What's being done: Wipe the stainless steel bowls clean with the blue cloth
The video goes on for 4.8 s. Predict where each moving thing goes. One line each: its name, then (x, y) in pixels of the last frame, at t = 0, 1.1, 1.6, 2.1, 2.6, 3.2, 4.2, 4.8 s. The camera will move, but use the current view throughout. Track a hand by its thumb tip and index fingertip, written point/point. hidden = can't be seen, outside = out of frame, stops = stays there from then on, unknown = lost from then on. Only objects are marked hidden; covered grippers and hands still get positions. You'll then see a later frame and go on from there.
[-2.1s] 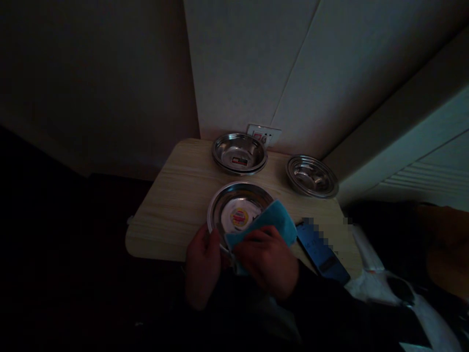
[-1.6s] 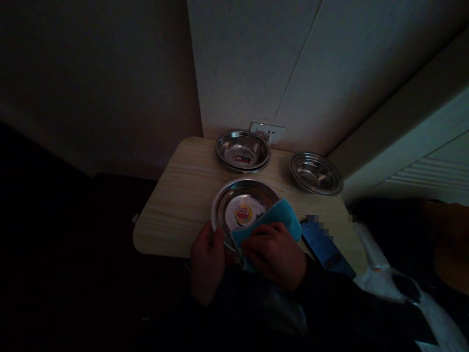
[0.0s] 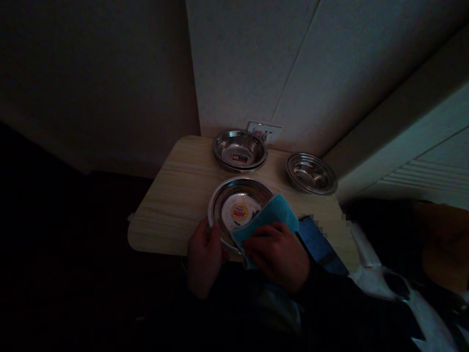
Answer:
blue cloth: (268, 224) (267, 224) (270, 222) (275, 220) (298, 229) (277, 240) (271, 232) (278, 229)
left hand: (221, 221)/(222, 220) (219, 220)/(221, 219) (218, 220)/(218, 217) (218, 220)/(217, 217) (217, 222)/(214, 223) (215, 224)/(210, 219) (219, 226)/(217, 223) (221, 226)/(217, 222)
right hand: (251, 249)/(245, 251) (250, 249)/(244, 248) (255, 246)/(249, 246) (264, 245)/(258, 247) (316, 220)/(302, 222) (291, 246)/(284, 238) (250, 254)/(246, 256) (256, 253)/(250, 252)

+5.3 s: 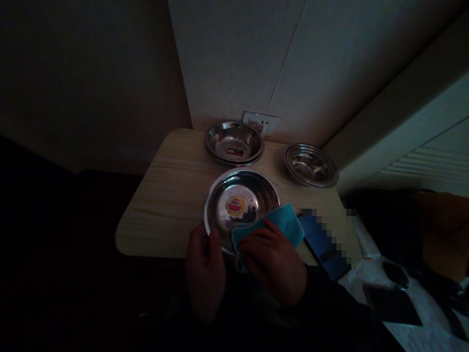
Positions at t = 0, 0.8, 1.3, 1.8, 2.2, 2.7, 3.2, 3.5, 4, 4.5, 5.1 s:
steel bowl with round yellow sticker: (242, 209) (241, 214) (238, 217) (238, 216) (239, 212) (238, 211) (240, 208) (244, 207) (243, 199) (245, 198) (240, 204)
blue cloth: (270, 231) (266, 235) (288, 223) (279, 233) (273, 229) (274, 229) (271, 231) (270, 231) (274, 223) (273, 220) (274, 218)
left hand: (215, 228)/(212, 224) (211, 229)/(212, 224) (206, 215)/(208, 214) (218, 233)/(220, 239) (217, 228)/(219, 241) (217, 227)/(218, 240) (220, 227)/(219, 243) (221, 225)/(219, 239) (222, 215)/(220, 229) (221, 213)/(220, 229) (216, 219)/(202, 203)
right hand: (245, 252)/(239, 255) (234, 252)/(227, 255) (288, 230)/(281, 228) (260, 254)/(252, 249) (251, 253)/(244, 252) (250, 251)/(244, 253) (247, 250)/(243, 252) (247, 249)/(242, 251) (245, 238)/(242, 240) (242, 236)/(238, 239) (257, 242)/(249, 240)

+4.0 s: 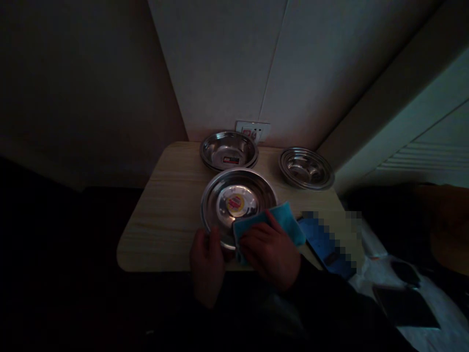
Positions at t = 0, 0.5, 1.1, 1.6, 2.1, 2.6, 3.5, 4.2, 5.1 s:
steel bowl with round yellow sticker: (239, 207) (241, 207) (237, 212) (238, 210) (233, 213) (228, 216) (228, 211) (229, 211) (232, 212)
blue cloth: (270, 230) (269, 226) (270, 225) (268, 224) (277, 218) (270, 224) (260, 225) (263, 225) (264, 232)
left hand: (218, 225)/(217, 239) (218, 223)/(217, 239) (213, 229)/(199, 214) (213, 228)/(199, 215) (212, 224)/(202, 209) (209, 231)/(194, 225) (217, 233)/(210, 227) (219, 236)/(210, 227) (220, 238)/(210, 227)
right hand: (243, 247)/(239, 249) (240, 245)/(236, 248) (254, 250)/(246, 249) (241, 251)/(235, 250) (281, 231)/(274, 228) (275, 241)/(269, 236) (241, 245)/(237, 246) (244, 247)/(239, 250) (241, 252)/(239, 253)

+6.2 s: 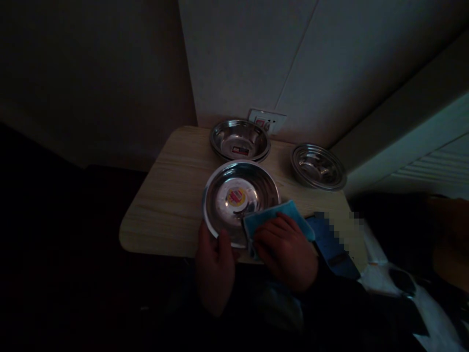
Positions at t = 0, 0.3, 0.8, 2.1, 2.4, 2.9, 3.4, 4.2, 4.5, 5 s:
blue cloth: (278, 225) (277, 229) (277, 222) (275, 228) (270, 225) (287, 230) (280, 231) (269, 232) (268, 231) (263, 233)
left hand: (225, 228)/(216, 217) (226, 227)/(216, 216) (223, 225)/(217, 216) (221, 226)/(215, 218) (218, 225)/(214, 217) (218, 220)/(213, 219) (222, 224)/(213, 223) (213, 223)/(216, 234) (215, 220)/(216, 231) (214, 218)/(214, 230)
right hand: (250, 243)/(247, 244) (249, 243)/(248, 245) (250, 240)/(248, 243) (245, 240)/(243, 243) (240, 242)/(238, 245) (303, 222)/(296, 225) unknown

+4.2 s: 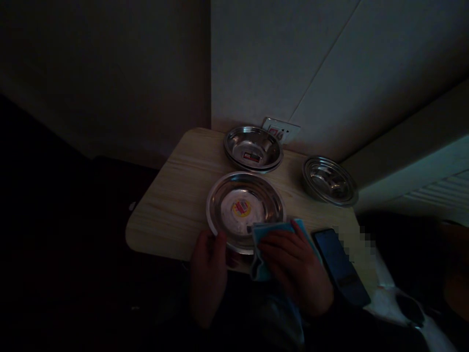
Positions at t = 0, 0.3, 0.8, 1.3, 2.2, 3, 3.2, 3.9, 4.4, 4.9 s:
steel bowl with round yellow sticker: (245, 212) (247, 211) (246, 210) (250, 211) (260, 212) (257, 214) (258, 215) (263, 219) stops
blue cloth: (282, 245) (281, 245) (275, 246) (277, 250) (299, 258) (288, 261) (282, 259) (284, 255) (285, 254) (278, 248)
left hand: (224, 230)/(225, 241) (227, 228)/(226, 239) (226, 225)/(224, 237) (228, 231)/(225, 245) (232, 231)/(229, 241) (229, 232)/(226, 244) (231, 231)/(228, 244) stops
right hand: (268, 255)/(257, 247) (260, 252)/(252, 250) (254, 248)/(250, 252) (250, 252)/(245, 256) (262, 258)/(254, 257) (253, 260)/(244, 259) (252, 258)/(246, 256) (246, 253)/(241, 254) (246, 254)/(240, 257) (248, 251)/(242, 252)

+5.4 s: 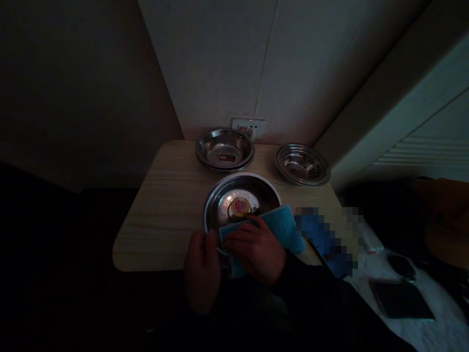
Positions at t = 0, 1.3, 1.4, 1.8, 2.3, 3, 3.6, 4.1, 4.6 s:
steel bowl with round yellow sticker: (242, 214) (244, 214) (239, 213) (238, 214) (239, 215) (230, 217) stops
blue cloth: (264, 238) (257, 237) (254, 236) (261, 236) (273, 236) (314, 233) (262, 238) (262, 235) (258, 243)
left hand: (212, 232)/(212, 244) (211, 232)/(213, 242) (209, 231)/(212, 242) (206, 230)/(210, 241) (204, 229)/(208, 241) (207, 236)/(210, 251) (208, 239)/(212, 251) (212, 241)/(217, 251) (206, 239)/(209, 255)
right hand: (228, 249)/(223, 250) (221, 244)/(218, 243) (220, 243)/(217, 243) (221, 245)/(220, 247) (242, 260)/(238, 261) (337, 223)/(333, 223) (259, 253)/(246, 243) (260, 256)/(245, 248) (228, 260)/(223, 264)

